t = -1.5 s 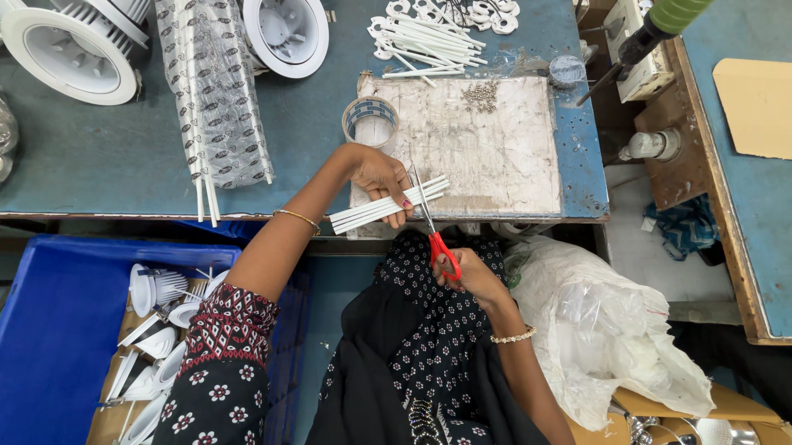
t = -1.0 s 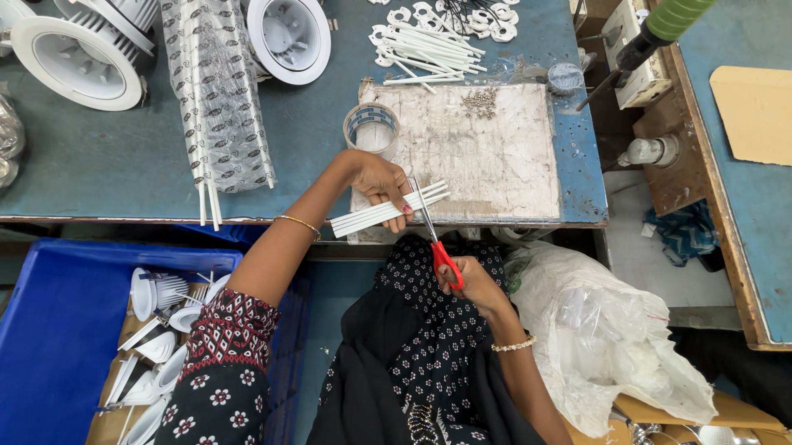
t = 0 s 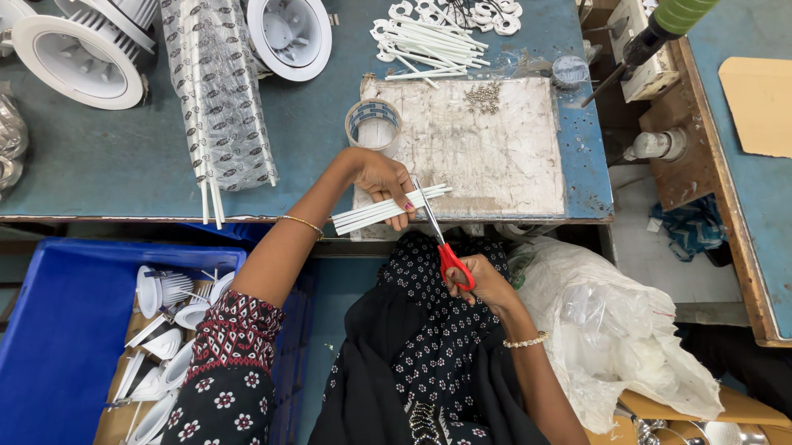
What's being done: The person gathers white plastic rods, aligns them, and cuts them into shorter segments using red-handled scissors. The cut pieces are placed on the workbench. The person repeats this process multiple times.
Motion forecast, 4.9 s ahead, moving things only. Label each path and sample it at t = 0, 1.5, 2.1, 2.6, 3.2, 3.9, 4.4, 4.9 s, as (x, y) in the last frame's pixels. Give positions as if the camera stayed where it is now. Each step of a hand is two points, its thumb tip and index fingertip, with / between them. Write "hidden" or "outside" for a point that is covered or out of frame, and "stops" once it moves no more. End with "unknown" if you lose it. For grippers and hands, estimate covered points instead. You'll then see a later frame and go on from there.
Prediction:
red-handled scissors: (441, 240) (438, 240) (443, 250) (493, 174) (496, 148) (498, 143) (458, 147) (441, 142)
small bundle of white rods: (384, 210) (382, 211) (376, 214) (379, 212) (416, 33) hidden hidden hidden
short white rod offcuts: hidden hidden (430, 183) (430, 183) (430, 183) (430, 183) (431, 178) (412, 171)
left hand: (407, 210)/(411, 216) (407, 211)/(408, 218) (405, 211)/(408, 218) (406, 208)/(411, 215) (438, 27)/(437, 18) (433, 194)/(425, 159) (430, 188)/(428, 170) (405, 182)/(395, 175)
right hand: (446, 266)/(450, 282) (442, 264)/(447, 284) (449, 277)/(452, 295) (476, 206)/(479, 220) (476, 168)/(491, 186) (477, 163)/(493, 181) (474, 167)/(486, 163) (451, 174)/(467, 159)

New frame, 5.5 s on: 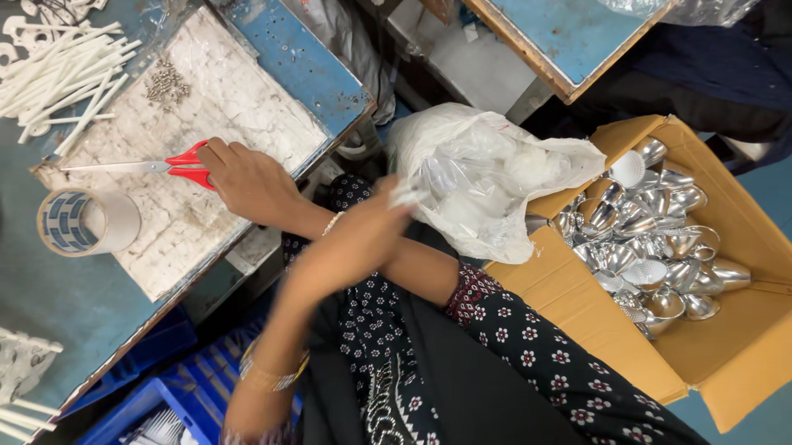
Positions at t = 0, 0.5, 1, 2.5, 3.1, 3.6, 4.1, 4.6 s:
red-handled scissors: (161, 166) (163, 161) (165, 158) (175, 157) stops
large bunch of white rods: (62, 74) (62, 74) (62, 74) (62, 74) (49, 62) (58, 51) (46, 39) outside
left hand: (388, 227)/(398, 205) (439, 187)/(439, 183) (456, 181)/(450, 177) (157, 229)/(158, 230) stops
right hand: (213, 178)/(208, 160) (220, 177)/(215, 157) (220, 170)/(221, 154) (106, 82)/(30, 24) (109, 89)/outside (107, 76)/(79, 18) (73, 49)/(67, 16) outside

